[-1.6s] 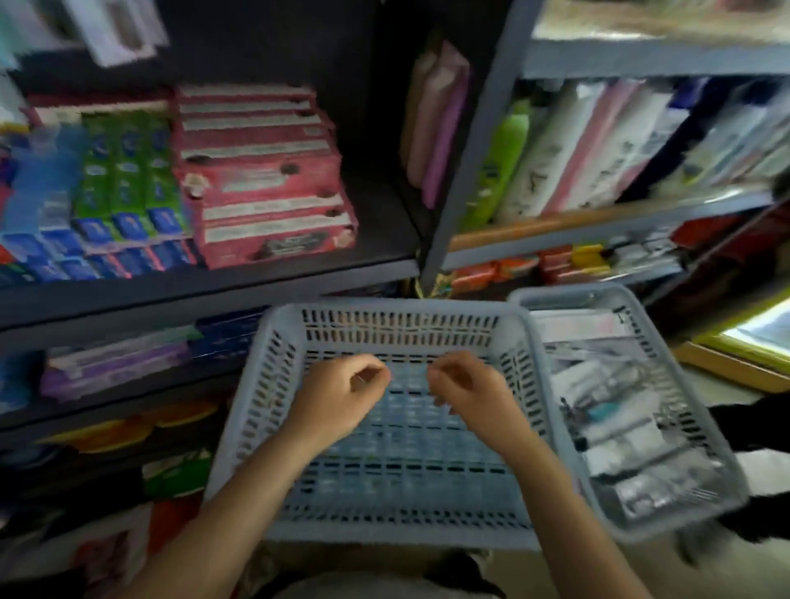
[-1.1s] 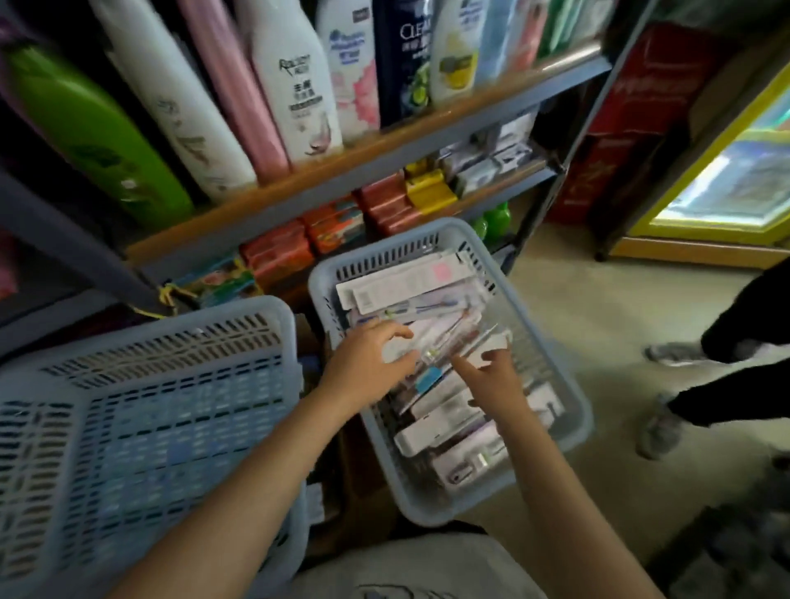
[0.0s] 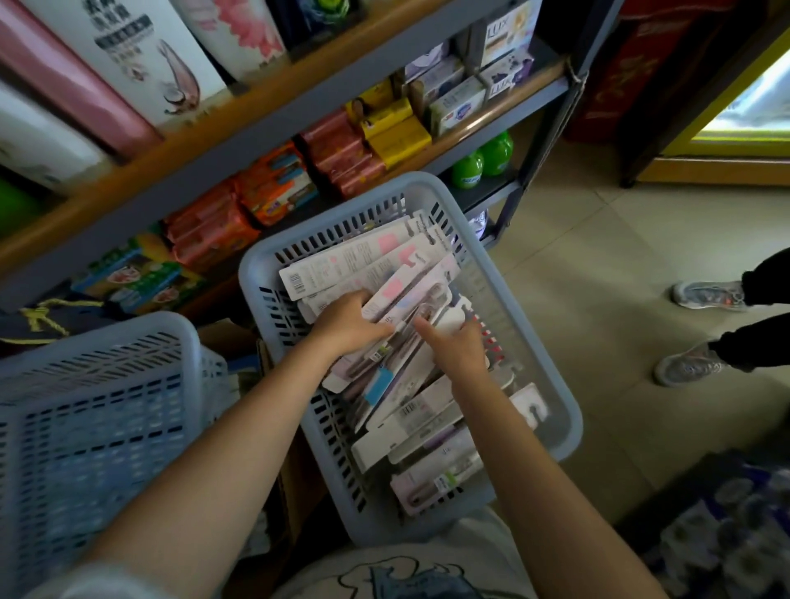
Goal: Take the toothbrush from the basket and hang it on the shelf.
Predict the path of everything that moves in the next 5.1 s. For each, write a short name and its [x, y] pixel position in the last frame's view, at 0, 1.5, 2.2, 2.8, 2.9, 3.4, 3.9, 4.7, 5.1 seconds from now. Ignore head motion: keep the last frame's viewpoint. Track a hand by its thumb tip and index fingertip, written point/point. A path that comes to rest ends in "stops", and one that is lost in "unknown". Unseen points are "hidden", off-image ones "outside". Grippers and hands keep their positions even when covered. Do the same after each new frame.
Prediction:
teal toothbrush in clear case: hidden [35, 481] outside outside hidden hidden hidden hidden hidden
brown toothbrush in clear case with blue label: [393, 364] [135, 440] outside outside outside hidden hidden hidden outside
brown toothbrush on pink card: [385, 311] [32, 441] outside outside outside hidden hidden hidden hidden
left hand: [392, 327]/[383, 309] [97, 458]/[109, 382] outside outside outside unknown
right hand: [410, 311]/[442, 316] outside/[93, 295] outside outside unknown

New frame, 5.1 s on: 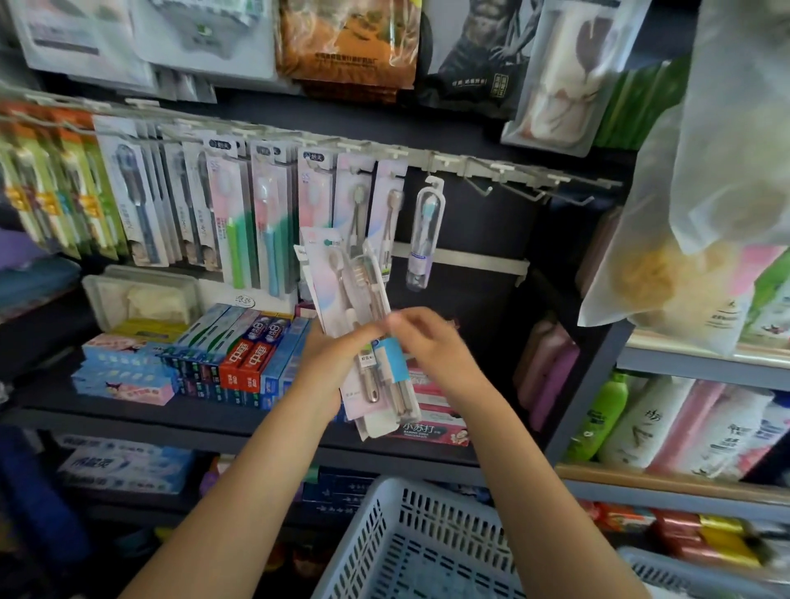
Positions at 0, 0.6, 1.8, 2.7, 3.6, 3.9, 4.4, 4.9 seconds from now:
brown toothbrush in clear case with blue label: [389, 340] [428, 276] [425, 266] [424, 247] [424, 247] [424, 247] hidden hidden
white toothbrush in clear case with blue label: hidden hidden hidden hidden [395, 358] [399, 345] [436, 269] [432, 268]
brown toothbrush on pink card: [346, 321] [344, 310] [344, 308] [341, 342] [340, 348] [356, 329] [354, 302] [347, 308]
blue toothbrush on pink card: hidden [339, 333] [339, 332] [335, 368] [334, 372] [350, 353] [348, 321] [342, 331]
left hand: [390, 323]/[372, 309] [367, 300]/[356, 293] [370, 300]/[356, 296] [361, 336]/[350, 332] [379, 345]/[372, 340] [394, 334]/[382, 322] [384, 292]/[385, 288] [377, 299]/[377, 295]
right hand: [386, 318]/[391, 318] [428, 265]/[420, 266] [425, 251]/[415, 265] [366, 369]/[364, 380] [410, 353]/[382, 351] [407, 362]/[398, 351] [434, 300]/[436, 292] [437, 286]/[438, 283]

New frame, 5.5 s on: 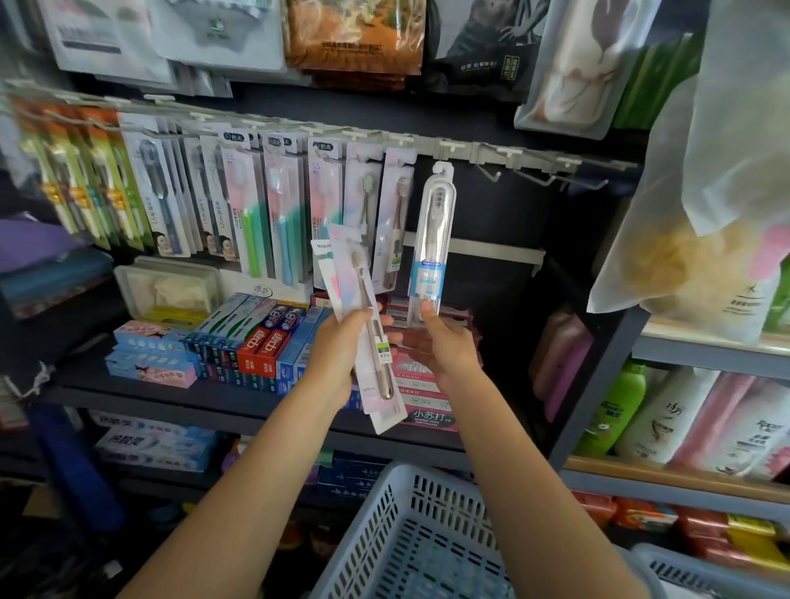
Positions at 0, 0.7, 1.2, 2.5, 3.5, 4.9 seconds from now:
brown toothbrush on pink card: [367, 321] [383, 280] [395, 248] [384, 214] stops
blue toothbrush on pink card: [357, 336] [336, 334] [313, 331] [325, 315] [340, 253] [335, 233]
left hand: [370, 311]/[378, 307] [330, 298]/[345, 309] [277, 272]/[335, 306] [323, 298]/[327, 290] [327, 275]/[326, 269] [325, 241]/[328, 244]
right hand: [418, 300]/[414, 317] [396, 319]/[395, 319] [396, 299]/[397, 298] [353, 321]/[344, 342] [330, 289]/[321, 288] [323, 251]/[315, 272]

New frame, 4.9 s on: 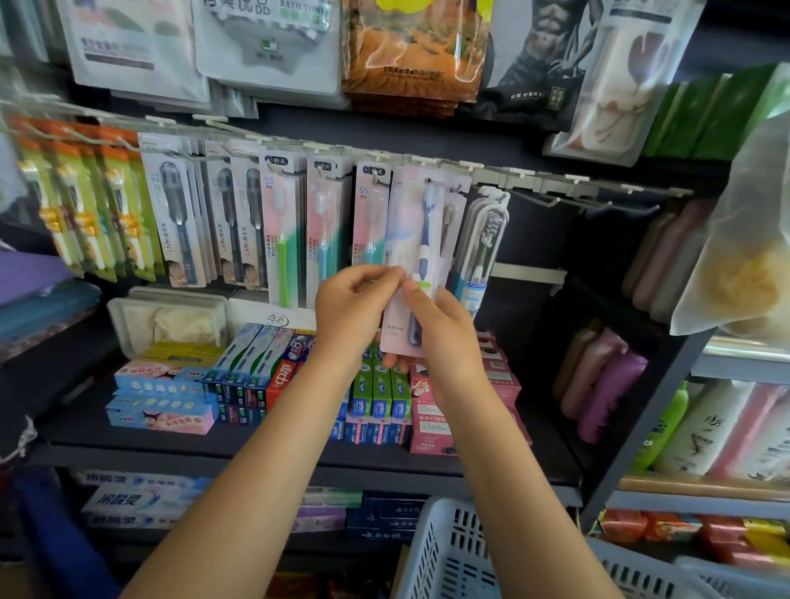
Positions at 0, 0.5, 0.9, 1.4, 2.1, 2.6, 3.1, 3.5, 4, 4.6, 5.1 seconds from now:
blue toothbrush on pink card: [413, 262] [411, 255] [410, 260] [411, 246] hidden hidden hidden hidden hidden hidden hidden
left hand: [400, 269]/[402, 273] [395, 261]/[399, 269] [398, 319]/[399, 324] [391, 304]/[391, 314] outside outside outside outside outside outside outside
right hand: [405, 281]/[392, 303] [406, 269]/[391, 289] [411, 325]/[394, 339] [400, 310]/[383, 329] outside outside outside outside outside outside outside

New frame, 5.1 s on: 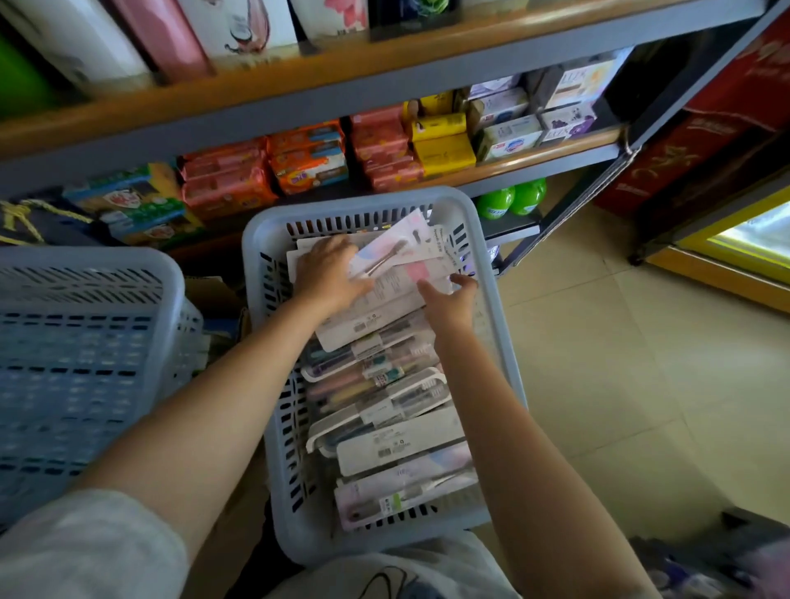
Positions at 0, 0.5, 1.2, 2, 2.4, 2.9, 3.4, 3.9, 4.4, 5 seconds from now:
beige toothbrush on pink card: [370, 266] [363, 275] [320, 281] hidden hidden hidden hidden hidden hidden hidden
left hand: [375, 281]/[356, 255] [377, 308]/[360, 283] [366, 280]/[363, 254] outside unknown
right hand: [419, 280]/[447, 277] [404, 270]/[415, 278] [387, 254]/[361, 261] outside unknown

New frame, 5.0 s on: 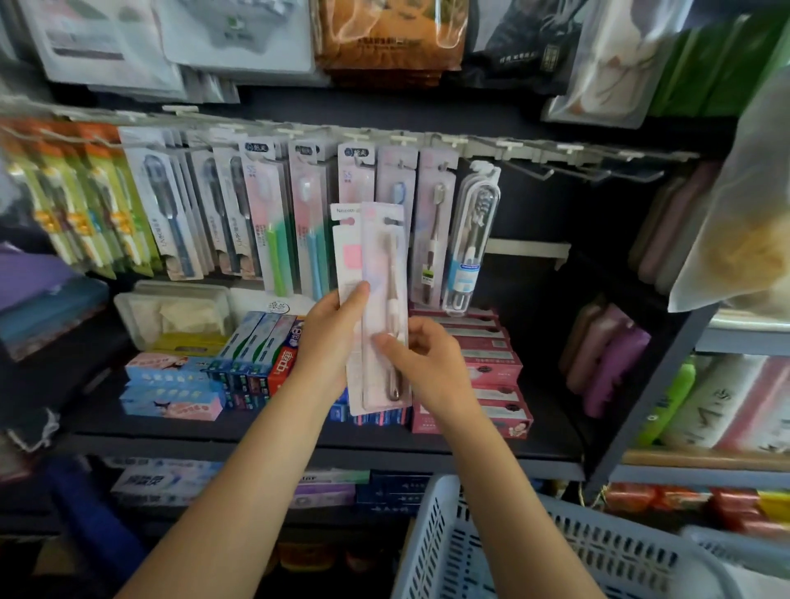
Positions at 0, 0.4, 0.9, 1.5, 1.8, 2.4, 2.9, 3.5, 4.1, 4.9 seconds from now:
beige toothbrush on pink card: [386, 306] [451, 274] [446, 247] [439, 244] [436, 224] [436, 224] [436, 224] [436, 224] [436, 224] hidden
blue toothbrush on pink card: [352, 309] [368, 309] [372, 301] [371, 327] [363, 343] [399, 296] [393, 252] [393, 246] [397, 229] hidden
left hand: [369, 284]/[373, 283] [365, 280]/[379, 281] [370, 271]/[382, 270] [392, 300]/[385, 297] [382, 313]/[381, 324] [391, 304]/[395, 304] [386, 256]/[390, 258] [386, 261]/[387, 283] [379, 287]/[380, 305] [666, 578]/[671, 583]
right hand: [377, 335]/[388, 329] [450, 297]/[453, 291] [447, 243]/[447, 255] [439, 302]/[429, 324] [420, 321]/[417, 347] [405, 323]/[395, 326] [406, 263]/[392, 276] [403, 265]/[397, 293] [394, 296]/[386, 307] outside

